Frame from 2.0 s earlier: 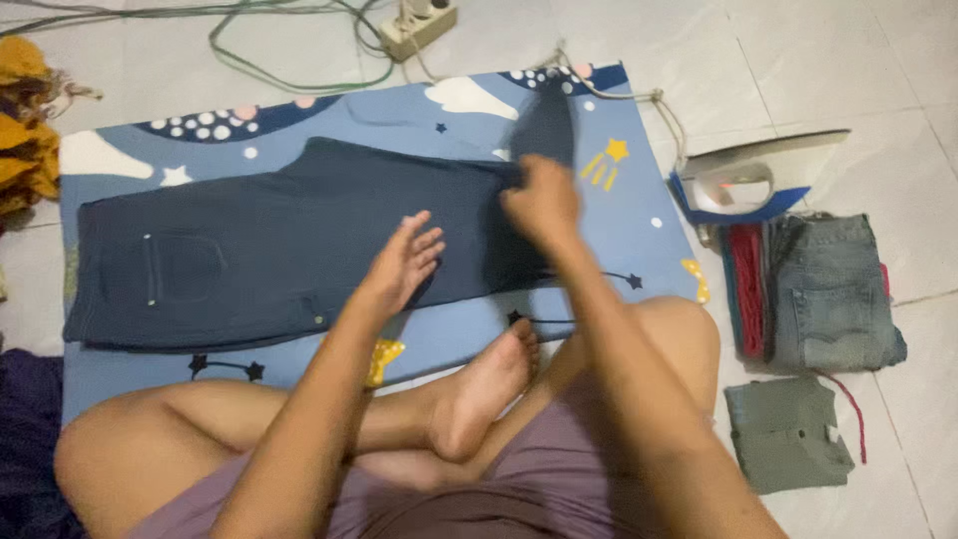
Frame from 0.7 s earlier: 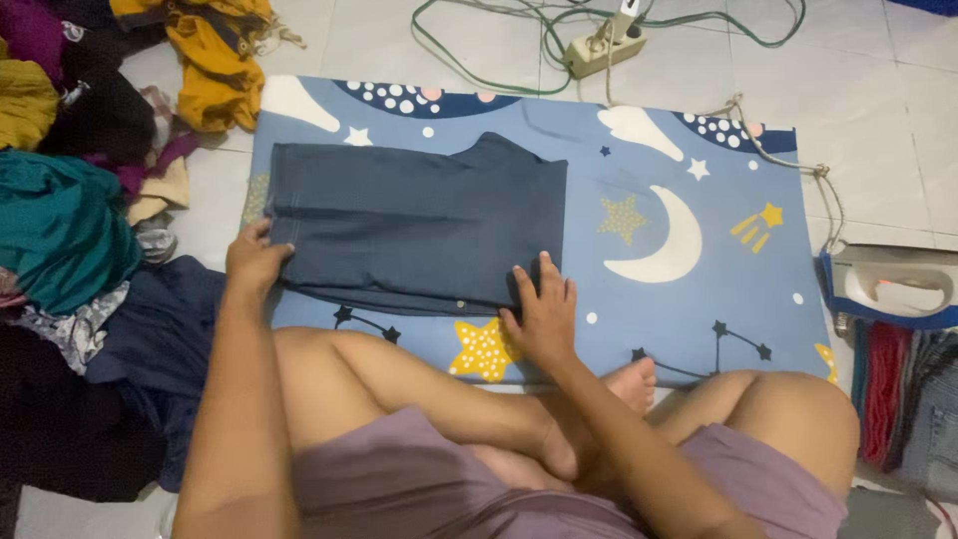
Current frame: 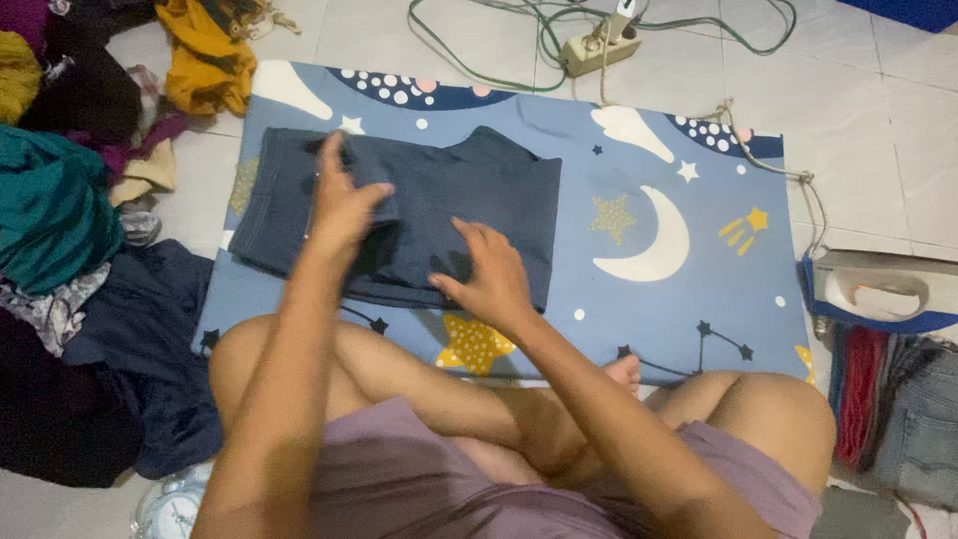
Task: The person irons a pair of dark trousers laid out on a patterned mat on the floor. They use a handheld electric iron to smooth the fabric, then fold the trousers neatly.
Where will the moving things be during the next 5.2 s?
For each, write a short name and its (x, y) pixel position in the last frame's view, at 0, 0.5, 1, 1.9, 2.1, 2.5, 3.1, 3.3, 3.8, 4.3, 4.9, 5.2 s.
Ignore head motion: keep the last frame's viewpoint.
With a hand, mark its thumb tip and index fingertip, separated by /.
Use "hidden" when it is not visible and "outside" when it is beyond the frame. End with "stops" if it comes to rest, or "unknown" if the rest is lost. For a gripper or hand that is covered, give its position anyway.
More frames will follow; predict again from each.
dark blue-grey trousers: (407, 217) (468, 203) (502, 232) (544, 243) (526, 227) (541, 217) (531, 226) (546, 226) (511, 212) (528, 228) (524, 232) (550, 246)
left hand: (388, 188)/(339, 124) (479, 243)/(486, 221) (360, 276)/(307, 285) (278, 129)/(257, 125) (354, 111)/(332, 88) (325, 217)/(277, 196) (289, 221)/(276, 215) (277, 205)/(246, 189) (500, 313)/(507, 276) (483, 300)/(490, 285) (372, 148)/(345, 132) (318, 126)/(296, 125)
right hand: (439, 286)/(461, 226) (731, 221)/(716, 213) (742, 304)/(728, 308) (938, 220)/(926, 225) (812, 185)/(797, 201) (617, 281)/(620, 274) (473, 308)/(479, 295) (472, 327)/(475, 312) (736, 279)/(748, 283) (787, 294)/(789, 302) (611, 228)/(638, 192) (482, 221)/(494, 183)

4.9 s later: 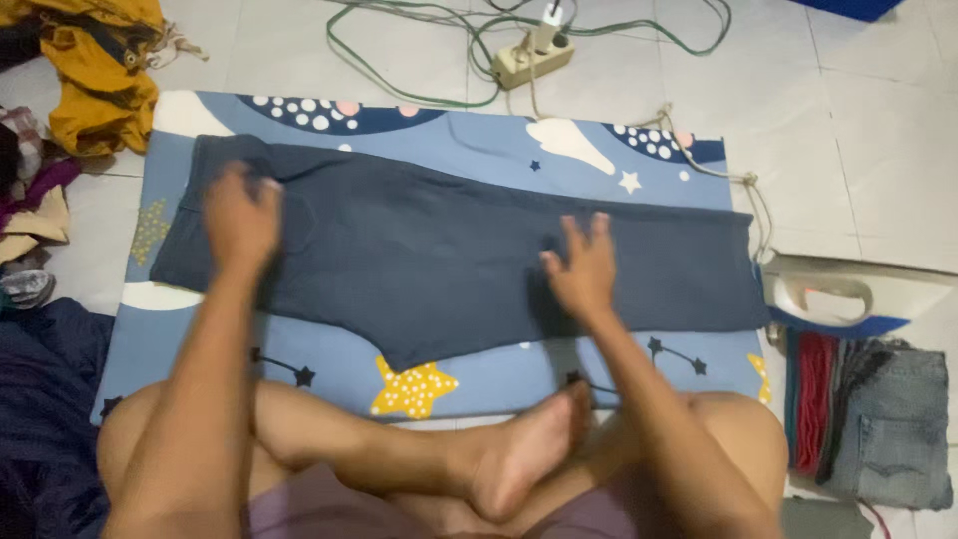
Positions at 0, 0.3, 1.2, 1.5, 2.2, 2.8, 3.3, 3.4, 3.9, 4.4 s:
dark blue-grey trousers: (457, 262) (490, 268) (485, 263) (487, 266) (468, 264) (445, 260) (467, 267) (467, 267) (467, 267) (466, 253)
blue and white electric iron: (846, 296) (846, 296) (846, 296) (846, 296) (846, 296) (846, 296) (846, 292) (848, 294) (789, 221) (463, 326)
left hand: (275, 187)/(242, 169) (219, 156)/(194, 156) (245, 157)/(240, 146) (215, 171)/(186, 138) (372, 242)/(362, 190) (481, 286)/(461, 241) (545, 339)/(545, 294) (544, 341)/(543, 295) (508, 341)/(510, 301) (184, 270)/(115, 256)
right hand: (545, 255)/(571, 216) (409, 255)/(420, 213) (407, 258)/(415, 217) (407, 260)/(414, 219) (439, 240)/(449, 199) (739, 296)/(746, 308) (823, 308)/(835, 324) (822, 304)/(841, 318) (800, 251)/(821, 240) (475, 319)/(468, 296)

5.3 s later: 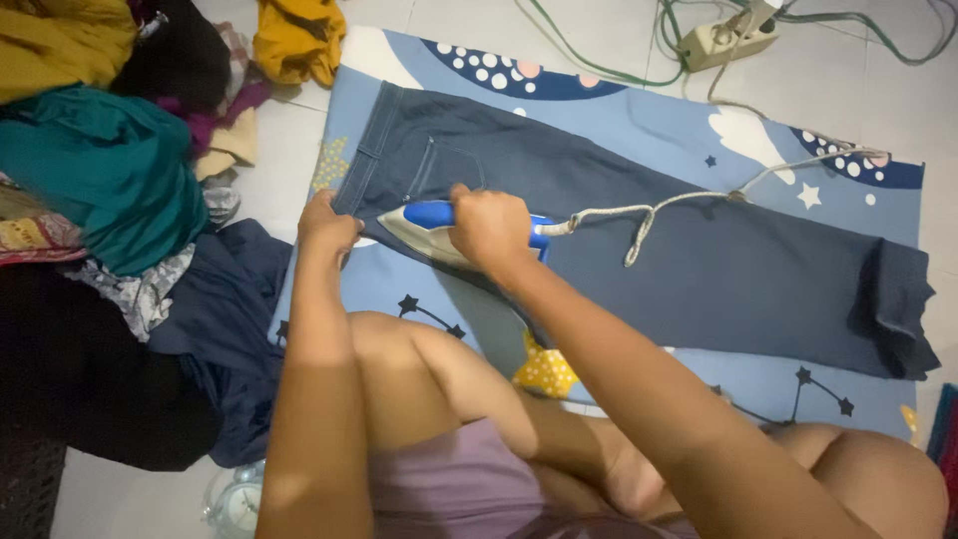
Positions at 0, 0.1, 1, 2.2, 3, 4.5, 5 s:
dark blue-grey trousers: (614, 262) (619, 266) (597, 246) (607, 234) stops
blue and white electric iron: (452, 234) (455, 231) (542, 271) (462, 249) (420, 220) (460, 128) (496, 143)
left hand: (361, 222)/(342, 196) (356, 219)/(336, 187) (673, 370)/(704, 344) (304, 192)/(274, 181) (336, 193)/(318, 199) (366, 141)/(340, 137) (440, 154)/(405, 97)
right hand: (463, 217)/(463, 207) (466, 216)/(464, 209) (810, 319)/(821, 307) (460, 247)/(462, 214) (398, 216)/(427, 197) (436, 104)/(467, 97) (481, 130)/(510, 111)

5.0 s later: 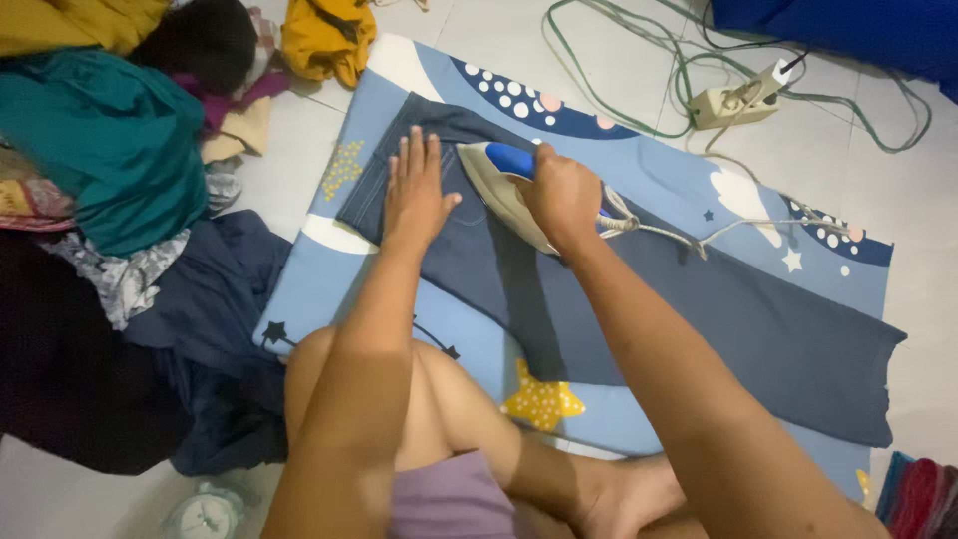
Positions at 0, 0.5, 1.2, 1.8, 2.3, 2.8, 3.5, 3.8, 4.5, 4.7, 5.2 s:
blue and white electric iron: (519, 195) (501, 142) (559, 225) (527, 153) (532, 213) (494, 146) (546, 263) (496, 229) (504, 273) (518, 304) (436, 248)
left hand: (459, 195)/(433, 134) (460, 207)/(427, 143) (451, 206)/(419, 143) (439, 174)/(427, 140) (425, 170)/(422, 137) (420, 168)/(420, 135) (399, 173)/(369, 162) (398, 173)/(369, 160) (360, 218)/(341, 212) (357, 222)/(346, 219) (352, 217)/(344, 212)
right hand: (509, 181)/(541, 169) (488, 115)/(517, 110) (545, 193)/(582, 196) (509, 123)/(544, 122) (510, 200)/(553, 184) (475, 122)/(512, 118) (540, 251)/(562, 241) (490, 214)/(514, 201) (510, 265)/(517, 252) (516, 304)/(531, 282) (416, 241)/(450, 228)

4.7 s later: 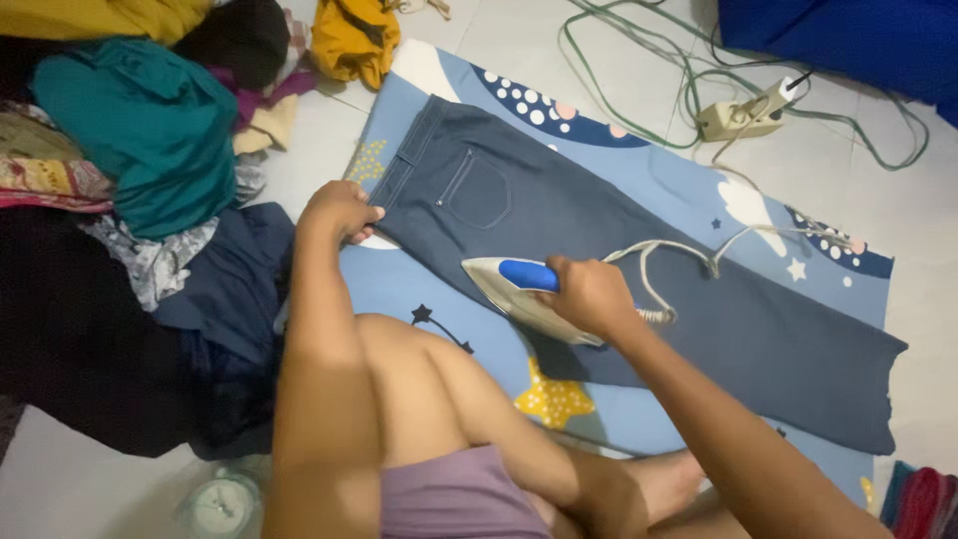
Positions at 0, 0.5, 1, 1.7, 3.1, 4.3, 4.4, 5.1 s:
blue and white electric iron: (534, 296) (456, 239) (521, 332) (573, 217) (546, 178) (609, 195) (638, 219) (609, 352)
left hand: (378, 214)/(366, 211) (371, 209)/(363, 205) (425, 187)/(423, 168) (487, 222)/(468, 171) (491, 234)/(475, 182) (487, 236)/(467, 181) (486, 238)/(466, 182) (504, 313)/(487, 242)
right hand: (534, 295)/(549, 275) (441, 231)/(473, 221) (521, 321)/(535, 312) (594, 202)/(603, 198) (570, 155)/(569, 154) (637, 181)/(641, 176) (667, 202)/(668, 199) (627, 350)/(621, 333)

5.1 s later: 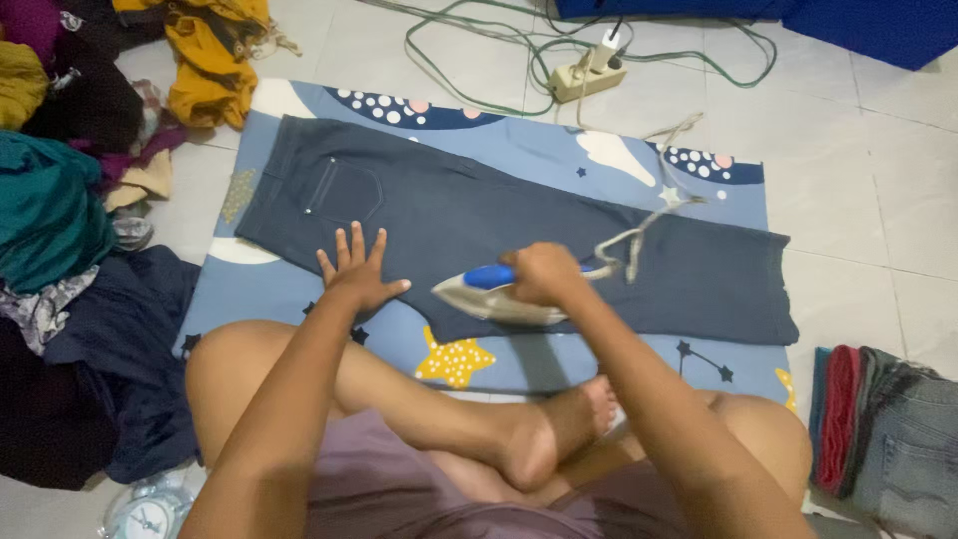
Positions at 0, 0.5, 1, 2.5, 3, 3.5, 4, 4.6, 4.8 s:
blue and white electric iron: (504, 295) (584, 301) (609, 305) (574, 312) (496, 292) (515, 321) (511, 328) (565, 290) (535, 255)
left hand: (409, 287)/(381, 230) (440, 337)/(431, 308) (441, 325)/(450, 320) (433, 303)/(428, 290) (435, 312)/(422, 306) (425, 317)/(413, 300) (420, 290)/(418, 272) (480, 308)/(465, 262) (484, 309)/(466, 260)
right hand: (518, 289)/(512, 276) (598, 294)/(599, 280) (619, 298)/(626, 287) (584, 313)/(589, 298) (508, 280)/(511, 276) (533, 321)/(530, 310) (525, 327)/(529, 317) (549, 272)/(575, 269) (521, 229)/(549, 232)

